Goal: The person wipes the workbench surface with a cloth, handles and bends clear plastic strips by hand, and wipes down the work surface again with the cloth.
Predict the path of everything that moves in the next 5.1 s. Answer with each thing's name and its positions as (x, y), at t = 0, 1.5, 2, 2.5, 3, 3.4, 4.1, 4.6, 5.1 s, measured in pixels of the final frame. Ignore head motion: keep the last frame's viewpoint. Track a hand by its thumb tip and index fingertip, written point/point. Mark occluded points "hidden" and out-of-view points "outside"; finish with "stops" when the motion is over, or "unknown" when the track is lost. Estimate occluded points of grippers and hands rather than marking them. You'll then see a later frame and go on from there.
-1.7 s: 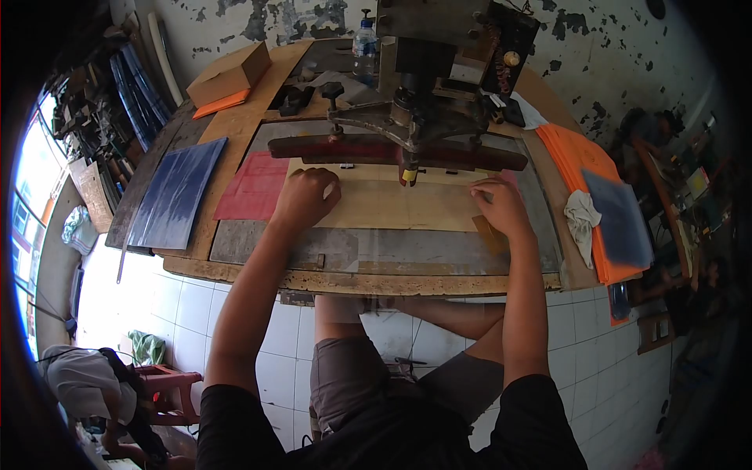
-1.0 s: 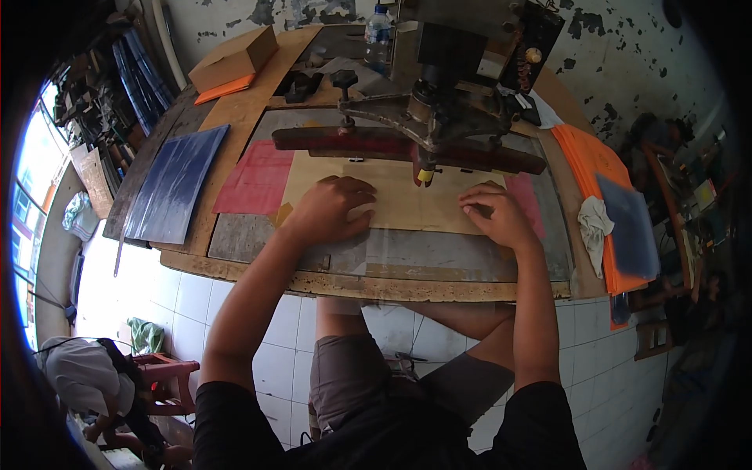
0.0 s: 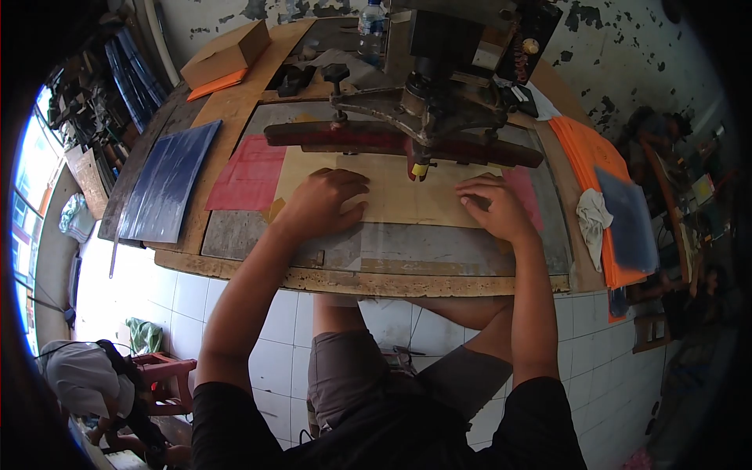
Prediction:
clear plastic sheet: (408, 239) (399, 244) (393, 245) (393, 244) (392, 243) (392, 242) (391, 243) (388, 244) (382, 241)
left hand: (359, 206)/(363, 193) (302, 269)/(302, 250) (315, 283)/(289, 273) (317, 284)/(289, 273) (318, 284)/(289, 274) (317, 283)/(289, 274) (317, 283)/(289, 274) (314, 284)/(289, 272) (312, 287)/(290, 272)
right hand: (465, 200)/(461, 193) (493, 265)/(492, 250) (489, 262)/(490, 251) (489, 261)/(490, 249) (490, 260)/(490, 248) (491, 260)/(490, 249) (482, 272)/(489, 249) (461, 299)/(453, 282) (470, 294)/(451, 277)

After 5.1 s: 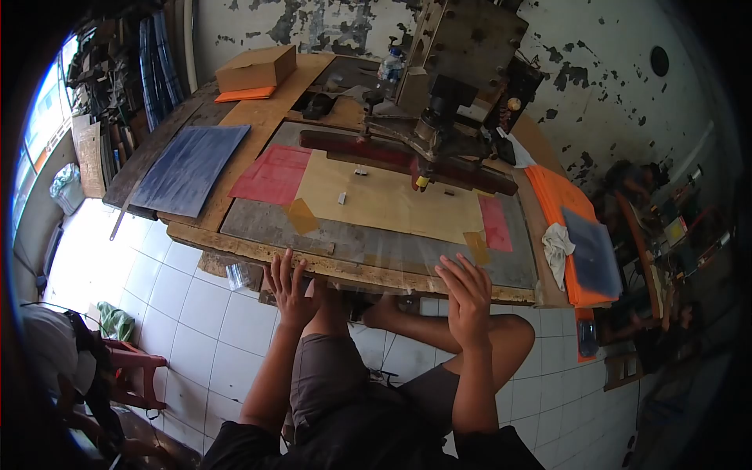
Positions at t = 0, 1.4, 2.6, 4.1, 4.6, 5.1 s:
white cloth rag: (557, 247) (534, 235) (488, 235) (459, 269) (489, 260) (409, 247)
clear plastic sheet: (385, 239) (392, 248) stops
left hand: (314, 279)/(301, 259) (377, 306)/(381, 275) (397, 319)/(409, 290) (394, 317)/(406, 288) (418, 307)/(418, 273) (398, 281)/(393, 248)
right hand: (452, 284)/(439, 267) (536, 245)/(535, 227) (492, 256)/(490, 240) (464, 296)/(461, 276) (489, 284)/(491, 268) (418, 279)/(411, 259)

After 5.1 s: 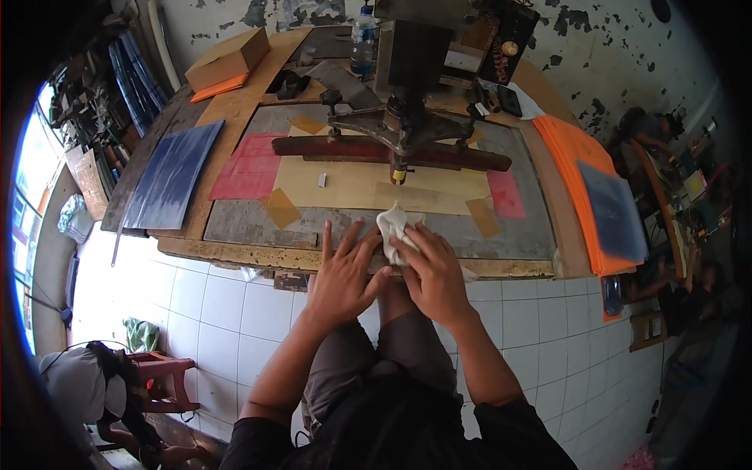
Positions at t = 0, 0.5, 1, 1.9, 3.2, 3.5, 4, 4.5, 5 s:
white cloth rag: (397, 230) (414, 241) (484, 251) (438, 256) (472, 252) (398, 264) (530, 256) (576, 235) (576, 235)
clear plastic sheet: (385, 235) (385, 238) (387, 237) hidden (387, 240) (385, 240) (388, 238) (394, 236) (406, 224)
left hand: (388, 271)/(380, 233) (384, 266)/(372, 215) (387, 251)/(381, 217) unknown
right hand: (412, 265)/(401, 244) (424, 281)/(414, 255) (487, 281)/(486, 261) (447, 290)/(435, 270) (477, 281)/(472, 263) (403, 293)/(391, 283) (545, 282)/(533, 264) (474, 223)/(478, 199) (468, 224)/(472, 211)

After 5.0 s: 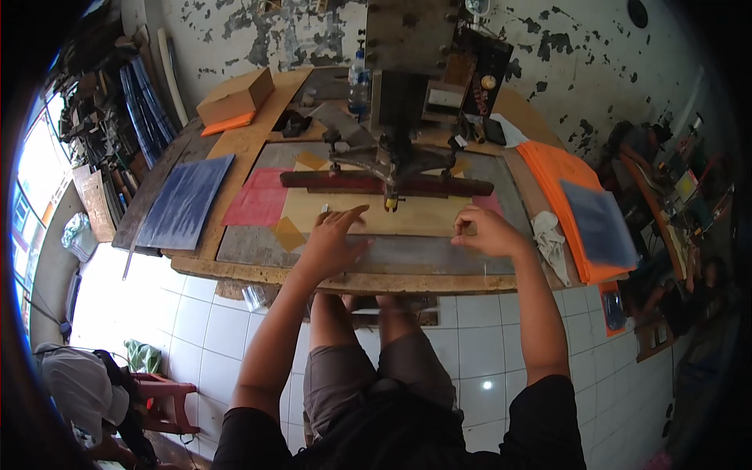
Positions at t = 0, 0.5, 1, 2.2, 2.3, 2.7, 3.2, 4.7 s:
clear plastic sheet: (399, 247) (412, 70) (371, 87) (375, 75) (377, 77) (392, 81) (400, 78) (390, 78)
left hand: (365, 239)/(363, 213) (301, 32)/(288, 7) (280, 46)/(281, 32) (271, 53)/(256, 19) (272, 54)/(256, 22) (297, 65)/(293, 44) (308, 63)/(306, 39) (296, 68)/(286, 23)
right hand: (454, 243)/(458, 232) (525, 58)/(544, 40) (482, 64)/(483, 43) (460, 71)/(480, 34) (461, 71)/(481, 33) (498, 62)/(516, 40) (517, 66)/(534, 50) (509, 65)/(529, 49)

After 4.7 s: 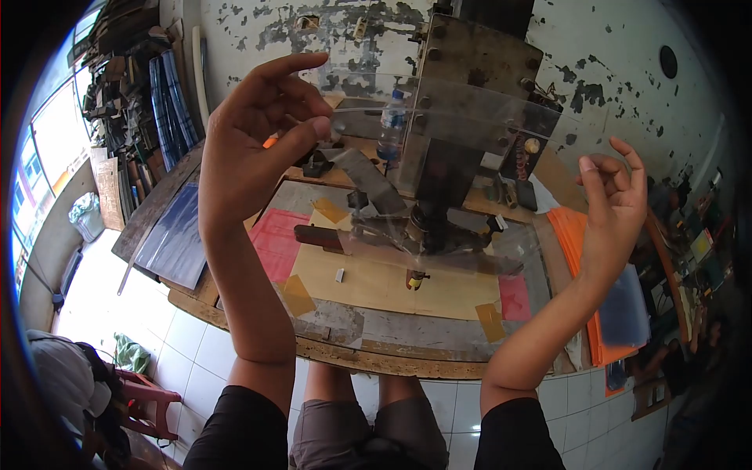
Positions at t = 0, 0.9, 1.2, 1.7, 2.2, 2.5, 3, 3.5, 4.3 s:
clear plastic sheet: (447, 162) (432, 154) (431, 154) (436, 171) (433, 220) (426, 242) (431, 285) (429, 291) (430, 292)
left hand: (324, 129)/(315, 59) (304, 103)/(302, 70) (303, 104)/(300, 70) (309, 109)/(310, 101) (451, 184)/(466, 139) (446, 193)/(455, 175) (456, 221)/(452, 213) (459, 221)/(452, 213) (465, 222)/(452, 215)
right hand: (583, 158)/(605, 138) (566, 158)/(594, 141) (562, 158)/(589, 145) (560, 158)/(578, 150) (472, 196)/(490, 179) (468, 217)/(480, 195) (493, 211)/(479, 179) (491, 208)/(470, 176) (488, 210)/(469, 178)

